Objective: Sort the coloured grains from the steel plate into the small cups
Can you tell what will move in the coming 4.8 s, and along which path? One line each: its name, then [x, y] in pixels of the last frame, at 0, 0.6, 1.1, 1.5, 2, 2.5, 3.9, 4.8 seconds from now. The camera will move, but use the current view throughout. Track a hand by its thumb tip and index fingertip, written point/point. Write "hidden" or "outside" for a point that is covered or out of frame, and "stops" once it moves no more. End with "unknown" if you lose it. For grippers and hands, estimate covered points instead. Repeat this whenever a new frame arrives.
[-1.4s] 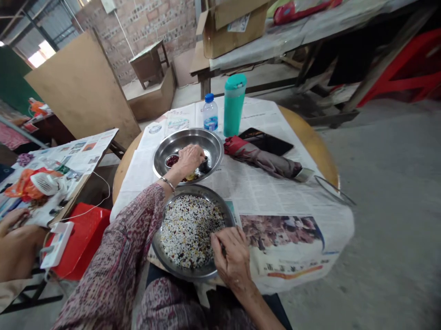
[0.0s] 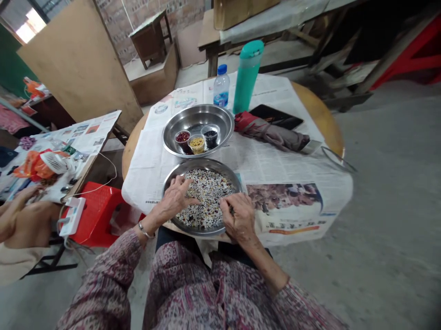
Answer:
left hand: [197, 198]/[195, 183] [201, 190]/[207, 191] [220, 197]/[225, 183] [198, 207]/[203, 210] [197, 207]/[204, 202] [207, 204]/[213, 200] [199, 203]/[204, 206] [202, 223]/[209, 226]

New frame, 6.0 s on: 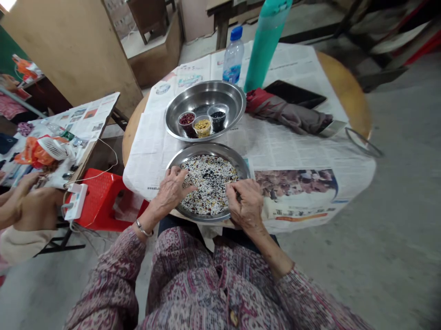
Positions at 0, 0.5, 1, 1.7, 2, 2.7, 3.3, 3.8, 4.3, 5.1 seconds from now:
left hand: [192, 185]/[190, 175] [207, 180]/[210, 170] [213, 192]/[219, 194] [213, 181]/[220, 180] [204, 193]/[210, 195] [206, 177]/[214, 173] [206, 180]/[213, 182] [177, 167]/[184, 166] [174, 170]/[181, 165] [175, 170]/[180, 165]
right hand: [228, 186]/[226, 193] [228, 185]/[227, 194] [228, 185]/[226, 194] [228, 185]/[227, 193] [228, 185]/[226, 194] [228, 185]/[227, 194] [229, 186]/[227, 194] [223, 189]/[224, 195] [191, 196]/[189, 199] [210, 177]/[211, 176]

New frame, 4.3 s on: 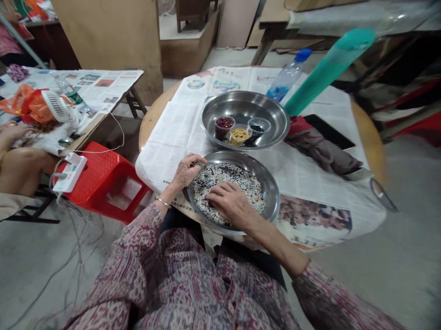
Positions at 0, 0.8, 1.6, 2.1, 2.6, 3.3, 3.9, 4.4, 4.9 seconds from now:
right hand: [211, 199]/[207, 201] [235, 186]/[234, 184] [233, 178]/[232, 171] [218, 205]/[210, 203] [227, 188]/[219, 185] [204, 200]/[197, 200] [232, 201]/[235, 189] [206, 192]/[201, 193] [228, 188]/[226, 188]

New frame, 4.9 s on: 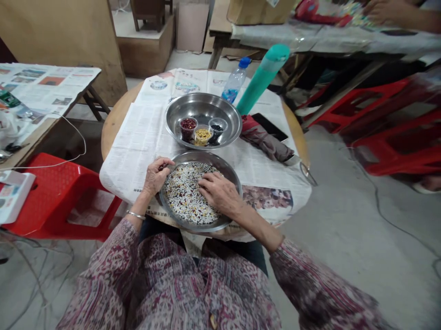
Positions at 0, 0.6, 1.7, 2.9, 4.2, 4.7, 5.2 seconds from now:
pinch of dark red beans: hidden hidden hidden hidden [191, 183] [192, 137] [181, 124]
right hand: [198, 189]/[197, 188] [194, 191]/[191, 193] [197, 184]/[192, 185] [199, 190]/[192, 189] [189, 184]/[191, 187] [193, 136]/[190, 137] [181, 123]/[180, 124]

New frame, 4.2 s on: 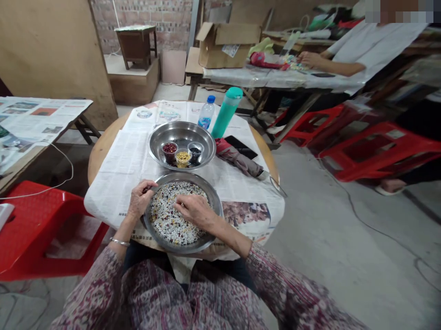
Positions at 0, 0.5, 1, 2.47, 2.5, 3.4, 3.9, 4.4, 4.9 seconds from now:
pinch of dark red beans: [176, 204] [174, 161] [165, 149] hidden hidden hidden hidden hidden hidden
right hand: [174, 205]/[176, 208] [174, 160]/[172, 161] [165, 148]/[164, 149] [165, 224]/[164, 228] [168, 219]/[167, 222] [184, 226]/[181, 229] [188, 215]/[184, 211] [158, 212]/[157, 210] [184, 234]/[180, 237]

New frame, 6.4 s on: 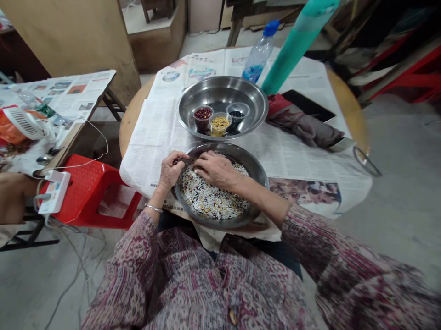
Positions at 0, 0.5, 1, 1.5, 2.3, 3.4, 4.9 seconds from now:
right hand: [198, 170]/[195, 169] [221, 208]/[220, 214] [210, 178]/[210, 170] [204, 191]/[199, 192] [214, 182]/[213, 172] [214, 207]/[207, 209] [221, 178]/[215, 177]

